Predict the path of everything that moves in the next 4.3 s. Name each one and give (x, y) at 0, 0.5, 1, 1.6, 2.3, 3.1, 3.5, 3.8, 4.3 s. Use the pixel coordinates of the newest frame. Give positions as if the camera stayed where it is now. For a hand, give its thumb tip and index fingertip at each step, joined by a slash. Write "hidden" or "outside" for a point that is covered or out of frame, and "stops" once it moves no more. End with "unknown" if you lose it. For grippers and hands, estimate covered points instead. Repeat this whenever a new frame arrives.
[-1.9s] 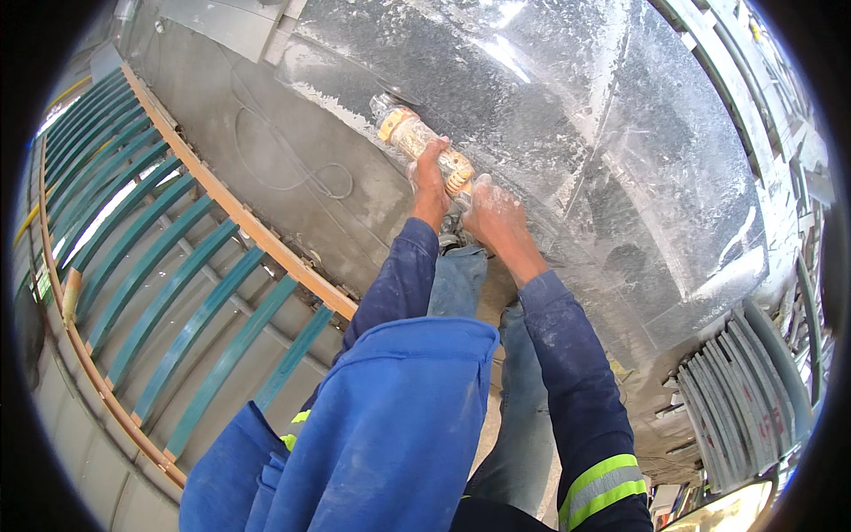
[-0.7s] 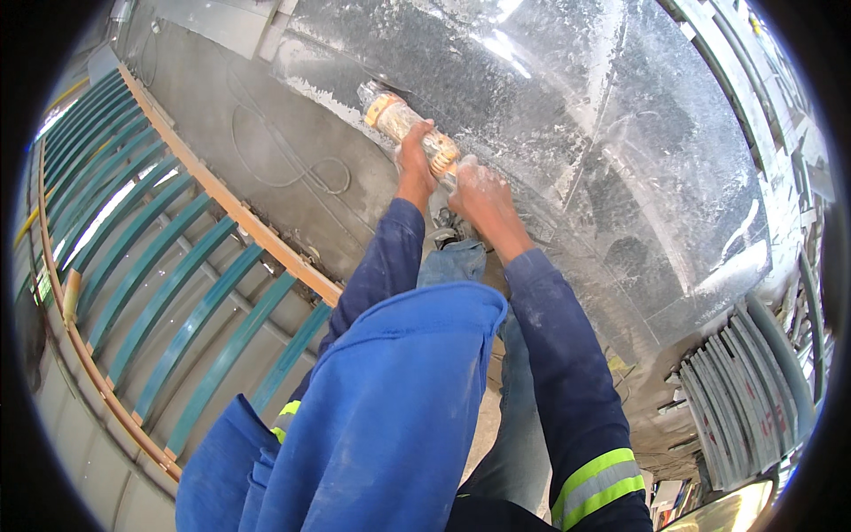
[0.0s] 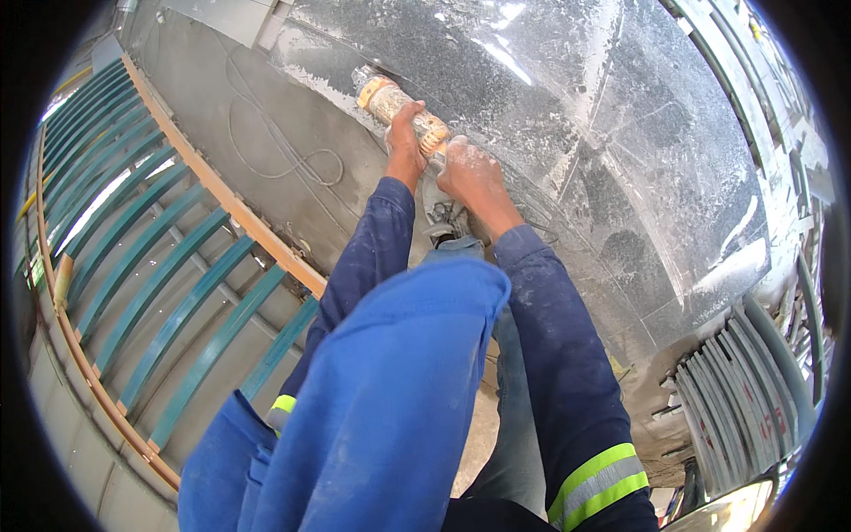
dusty yellow angle grinder: (399, 112) (408, 119) (416, 127) (415, 126) (416, 125) (421, 128) (407, 113) (419, 128) (415, 124)
left hand: (421, 103)/(421, 106) (430, 114)/(430, 115) (440, 126)/(439, 128) (438, 124)/(438, 126) (439, 124)/(439, 126) (443, 127)/(444, 129) (428, 109)/(429, 112) (443, 128)/(442, 131) (437, 123)/(437, 125)
right hand: (455, 168)/(463, 153) (468, 180)/(473, 168) (476, 193)/(482, 182) (474, 190)/(480, 176) (473, 192)/(480, 178) (479, 195)/(485, 181) (464, 173)/(470, 159) (478, 197)/(484, 183) (471, 188)/(478, 173)

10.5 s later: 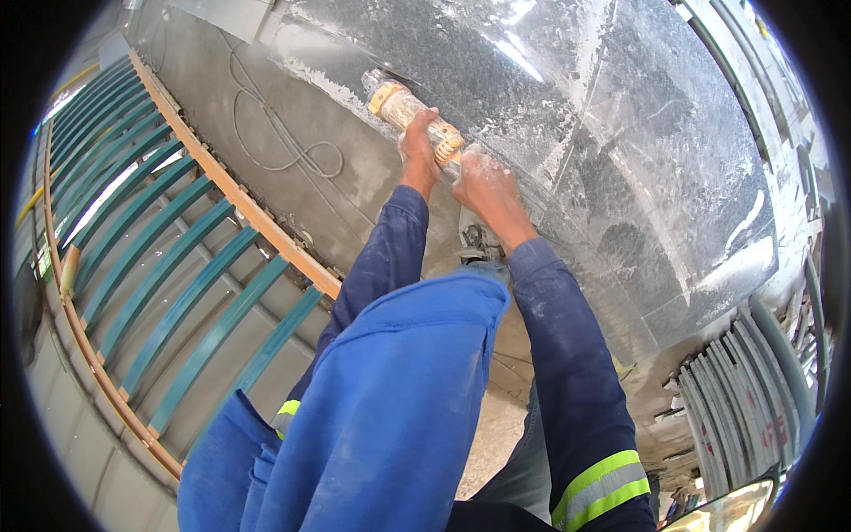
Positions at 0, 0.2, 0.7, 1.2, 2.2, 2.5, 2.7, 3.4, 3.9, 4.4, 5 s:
dusty yellow angle grinder: (410, 114) (424, 128) (414, 116) (421, 125) (424, 128) (428, 130) (415, 119) (432, 138) (429, 134) (414, 118) (428, 131)
left hand: (433, 112)/(433, 115) (447, 129)/(446, 130) (438, 115)/(438, 117) (445, 124)/(444, 125) (448, 127)/(448, 129) (450, 131)/(451, 132) (438, 117)/(439, 118) (454, 139)/(455, 139) (454, 133)/(453, 134) (436, 112)/(437, 113) (453, 130)/(453, 131)
right hand: (470, 176)/(475, 164) (482, 195)/(489, 182) (474, 180)/(479, 168) (481, 190)/(486, 175) (484, 194)/(490, 182) (488, 199)/(494, 185) (474, 182)/(481, 167) (491, 206)/(498, 192) (488, 200)/(496, 185) (471, 176)/(478, 163) (487, 197)/(494, 184)

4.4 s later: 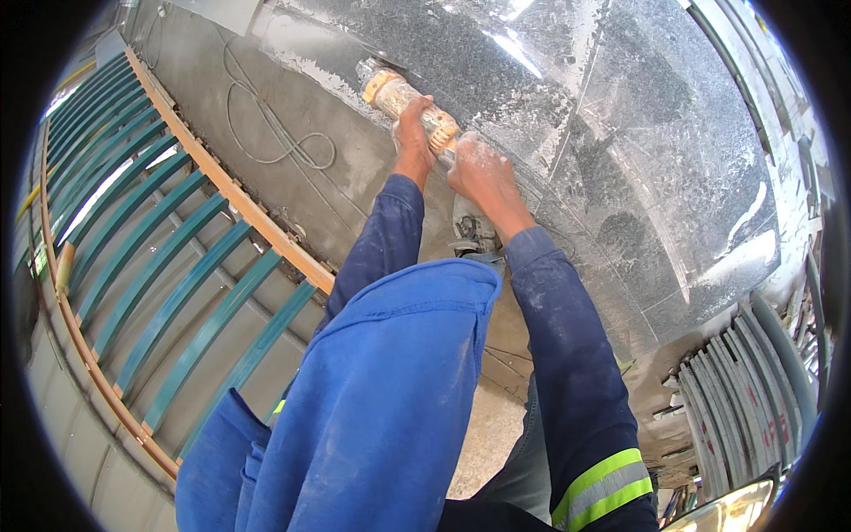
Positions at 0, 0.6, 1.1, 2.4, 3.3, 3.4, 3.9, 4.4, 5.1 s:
dusty yellow angle grinder: (404, 104) (419, 116) (428, 127) (433, 131) (435, 132) (428, 128) (435, 133) (429, 126) (416, 115)
left hand: (427, 97)/(429, 100) (445, 116)/(445, 117) (451, 127)/(450, 128) (456, 131)/(456, 132) (457, 133)/(456, 132) (452, 126)/(451, 126) (457, 130)/(457, 130) (451, 123)/(450, 124) (439, 108)/(439, 110)
right hand: (464, 163)/(471, 150) (480, 184)/(488, 171) (486, 198)/(495, 185) (493, 202)/(500, 187) (495, 200)/(500, 185) (492, 194)/(497, 180) (496, 202)/(502, 186) (490, 192)/(494, 177) (474, 173)/(480, 160)

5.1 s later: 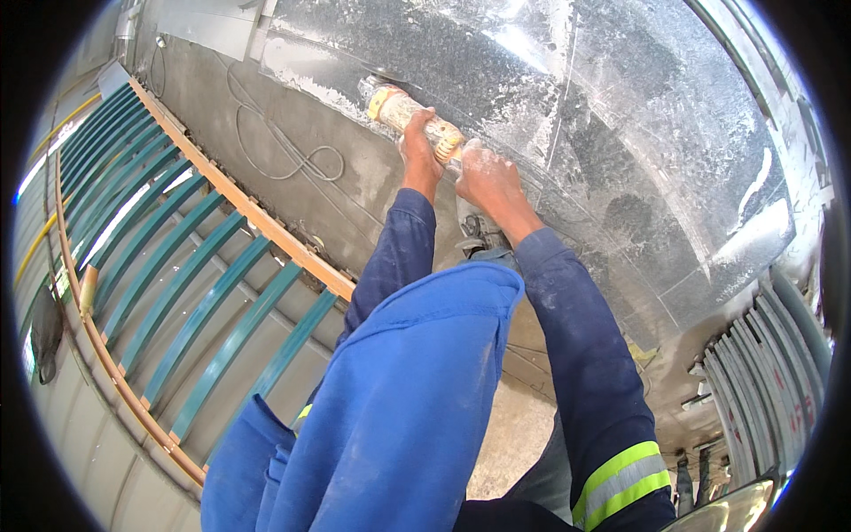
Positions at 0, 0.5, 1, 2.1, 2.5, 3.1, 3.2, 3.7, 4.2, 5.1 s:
dusty yellow angle grinder: (410, 117) (418, 120) (432, 134) (429, 130) (433, 133) (441, 138) (433, 133) (431, 132) (419, 122) (428, 128)
left hand: (431, 108)/(432, 110) (440, 116)/(441, 118) (452, 130)/(454, 130) (451, 125)/(452, 127) (453, 129)/(454, 130) (462, 135)/(463, 137) (454, 128)/(455, 130) (454, 128)/(454, 130) (442, 116)/(443, 117) (449, 122)/(450, 124)
right hand: (472, 168)/(477, 155) (483, 179)/(488, 164) (496, 195)/(502, 179) (494, 190)/(498, 175) (498, 194)/(503, 178) (507, 202)/(511, 186) (500, 193)/(504, 177) (497, 192)/(502, 177) (486, 178)/(490, 164) (490, 187)/(495, 171)

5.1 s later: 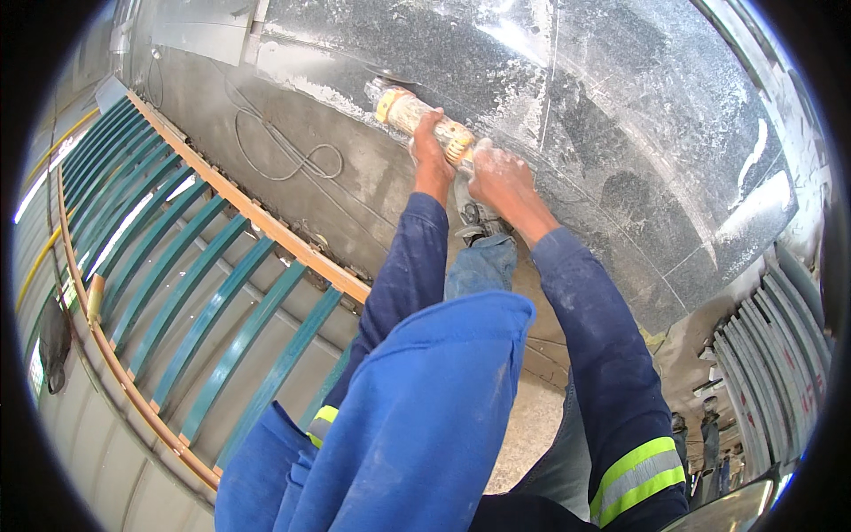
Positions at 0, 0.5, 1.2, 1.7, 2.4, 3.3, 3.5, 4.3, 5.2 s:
dusty yellow angle grinder: (419, 118) (415, 117) (418, 119) (434, 130) (434, 132) (425, 122) (418, 118) (426, 125) (440, 135)
left hand: (439, 112)/(440, 114) (437, 110)/(438, 111) (440, 113)/(441, 114) (453, 126)/(455, 126) (453, 126)/(456, 127) (446, 116)/(447, 117) (440, 111)/(440, 113) (447, 118)/(449, 120) (459, 131)/(463, 131)
right hand: (484, 173)/(487, 157) (484, 170)/(488, 155) (487, 172)/(491, 156) (502, 189)/(505, 173) (502, 189)/(506, 174) (490, 179)/(495, 161) (485, 173)/(488, 157) (492, 182)/(497, 165) (506, 197)/(512, 179)

